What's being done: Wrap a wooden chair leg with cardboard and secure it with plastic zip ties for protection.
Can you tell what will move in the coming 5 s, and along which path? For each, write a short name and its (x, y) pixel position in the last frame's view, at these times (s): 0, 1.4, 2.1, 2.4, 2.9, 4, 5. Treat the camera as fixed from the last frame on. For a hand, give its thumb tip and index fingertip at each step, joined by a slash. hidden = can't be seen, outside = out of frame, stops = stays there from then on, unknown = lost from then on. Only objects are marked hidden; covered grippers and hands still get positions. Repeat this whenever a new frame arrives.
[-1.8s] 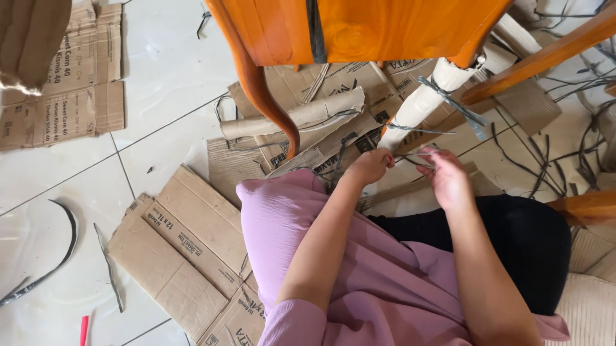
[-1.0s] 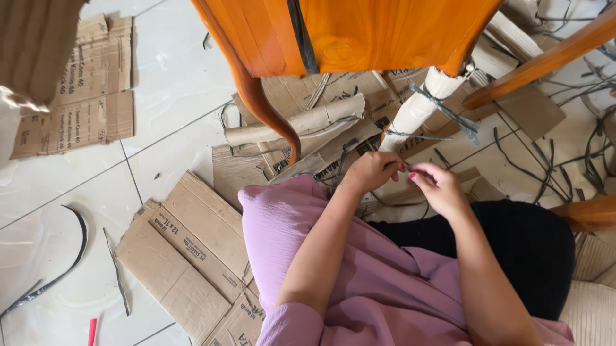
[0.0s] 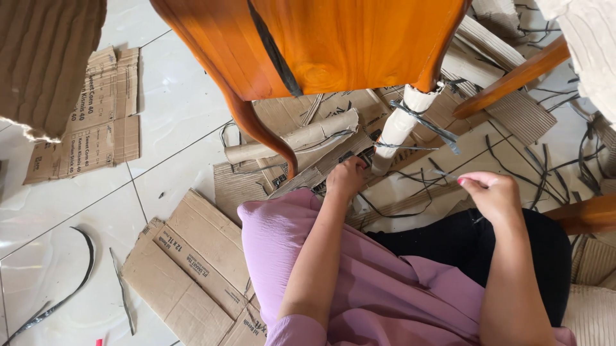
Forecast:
dark plastic tie: (414, 177) (382, 164) (390, 175) (391, 174) (398, 169) (388, 173) (388, 170)
left hand: (357, 169)/(363, 167) (364, 163)/(366, 158) (389, 174)/(380, 174) (390, 171)/(385, 176) (388, 175)/(392, 173) (387, 178)/(388, 175) (387, 170)/(388, 172)
right hand: (463, 182)/(461, 180) (400, 157)/(400, 152) (394, 178)/(389, 173) (391, 178)/(389, 175) (398, 177)/(395, 176) (392, 175)/(389, 176) (390, 172)/(390, 171)

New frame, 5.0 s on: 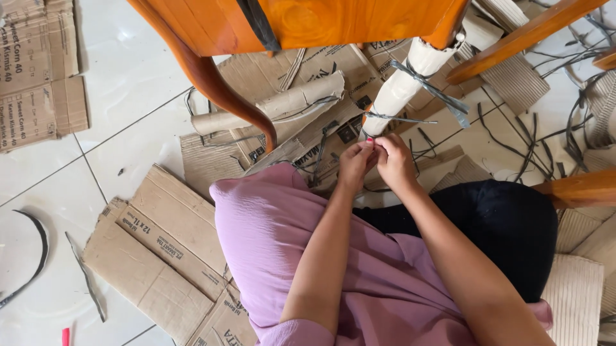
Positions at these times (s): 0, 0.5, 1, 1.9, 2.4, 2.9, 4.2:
left hand: (372, 140)/(373, 143) (343, 132)/(347, 136) (371, 142)/(368, 140) stops
right hand: (376, 144)/(376, 143) (386, 135)/(385, 133) (385, 135)/(385, 133) (384, 149)/(383, 145) (377, 152)/(375, 151) (376, 145)/(377, 139) (379, 141)/(372, 135)

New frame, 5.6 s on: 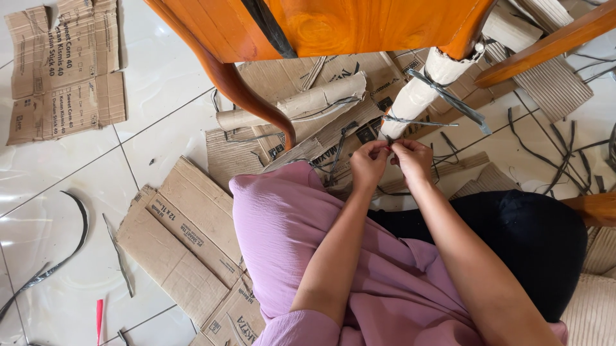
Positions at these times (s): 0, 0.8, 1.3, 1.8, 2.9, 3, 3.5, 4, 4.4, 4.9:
dark plastic tie: (390, 143) (393, 146) (389, 145) (387, 146) (389, 157) (389, 157) (389, 153) (434, 101) stops
left hand: (384, 148)/(386, 142) (385, 149)/(388, 142) (387, 150)/(388, 144) (386, 151)/(388, 143) (379, 152)/(379, 142) (382, 154)/(382, 144) (380, 165)/(380, 153) (386, 174)/(391, 163) (382, 181)/(385, 173) (314, 144)/(278, 127)
right hand: (393, 147)/(393, 143) (397, 146)/(395, 145) (394, 147)/(396, 142) (389, 147)/(391, 148) (382, 162)/(384, 155) (378, 168)/(379, 160) (378, 178)/(379, 175) (424, 173)/(418, 168) (405, 174)/(401, 177) (385, 155)/(414, 131)

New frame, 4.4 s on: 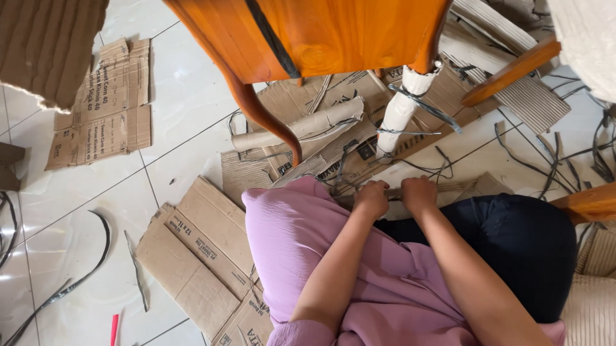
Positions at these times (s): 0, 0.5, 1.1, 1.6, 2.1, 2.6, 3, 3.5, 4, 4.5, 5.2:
orange wooden chair: (320, 38) (320, 38) outside outside outside (379, 23) (378, 32) (380, 23) (380, 23) (319, 57) (364, 52)
pale corrugated cardboard strip: (325, 157) (325, 157) (325, 157) (325, 157) (325, 157) (325, 157) (378, 168) (401, 146) (348, 134) (337, 120) (333, 121)
left hand: (385, 195)/(388, 188) (320, 159)/(288, 144) (296, 125)/(285, 122) (348, 122)/(340, 115) (346, 128)/(336, 114) (349, 146)/(334, 128) (363, 176)/(338, 147) (369, 164)/(367, 164) (332, 143)/(336, 134) (345, 138)/(317, 111) (353, 138)/(312, 112)
right hand: (407, 189)/(404, 192) (386, 168)/(411, 145) (384, 139)/(405, 119) (421, 98)/(441, 77) (427, 109)/(447, 80) (387, 167)/(385, 161) (416, 158)/(411, 154) (464, 134)/(429, 123) (351, 151)/(360, 139) (347, 143)/(355, 127) (388, 190)/(383, 189)

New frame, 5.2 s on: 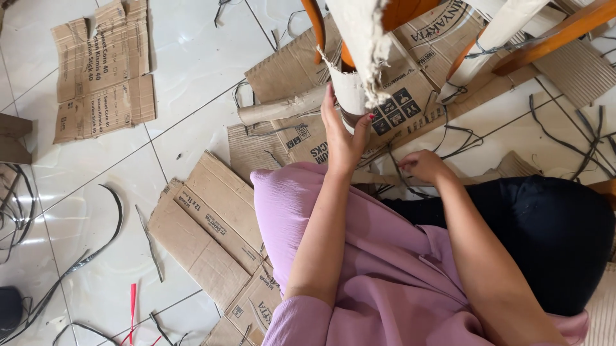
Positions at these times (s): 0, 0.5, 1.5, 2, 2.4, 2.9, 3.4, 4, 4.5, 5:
orange wooden chair: (399, 12) (383, 9) outside outside outside outside outside outside stops
pale corrugated cardboard strip: (349, 94) (353, 100) (358, 94) (358, 83) (357, 75) (360, 72) (358, 67) (357, 67) (350, 59) (357, 52)
dark plastic tie: (397, 169) (394, 161) (386, 152) (383, 146) (377, 146) (335, 106) (275, 109) (345, 93) (328, 67) (338, 64)
left hand: (370, 114)/(325, 84) (372, 119)/(318, 94) (373, 114)/(343, 82) (376, 103)/(356, 78) (371, 100)/(349, 63) (342, 71)/(363, 59) (332, 76)/(331, 55) (360, 98)/(354, 87) (333, 92)/(352, 66) (376, 95)/(371, 90)
right hand: (404, 167)/(399, 165) (401, 159)/(398, 157) (381, 113)/(370, 109) (390, 115)/(395, 90) (394, 99)/(382, 84) (344, 102)/(356, 78) (347, 90)/(375, 63) (360, 89)/(374, 74) (400, 72)/(397, 57) (363, 98)/(349, 91)

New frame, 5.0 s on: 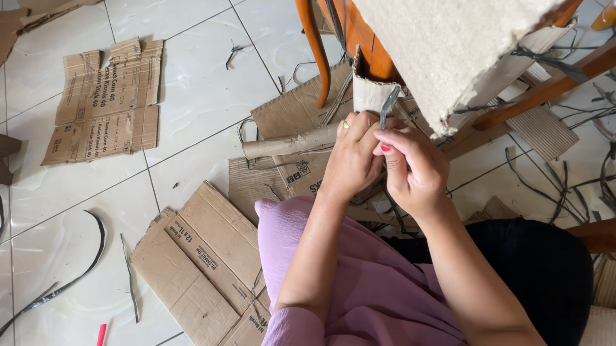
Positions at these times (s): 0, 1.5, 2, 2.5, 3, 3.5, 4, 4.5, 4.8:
pale corrugated cardboard strip: (373, 104) (379, 102) (382, 99) (385, 96) (384, 100) (384, 96) (380, 100) (380, 116) (380, 116)
dark plastic tie: (387, 111) (365, 124) (407, 146) (404, 154) (381, 111) (387, 127) (386, 126) (402, 108) (387, 117)
left hand: (392, 139)/(386, 135) (380, 140)/(392, 146) (371, 133)/(385, 117) (400, 130)/(407, 115) (385, 134)/(373, 117) (379, 142)/(389, 137) (353, 137)/(372, 147) (274, 131)/(286, 139) (307, 127)/(313, 125)
right hand: (387, 140)/(375, 133) (387, 147)/(392, 133) (411, 128)/(401, 135) (398, 131)/(390, 139) (399, 113)/(394, 116) (404, 126)/(396, 137) (413, 121)/(417, 122) (465, 86)/(470, 96) (453, 89)/(449, 96)

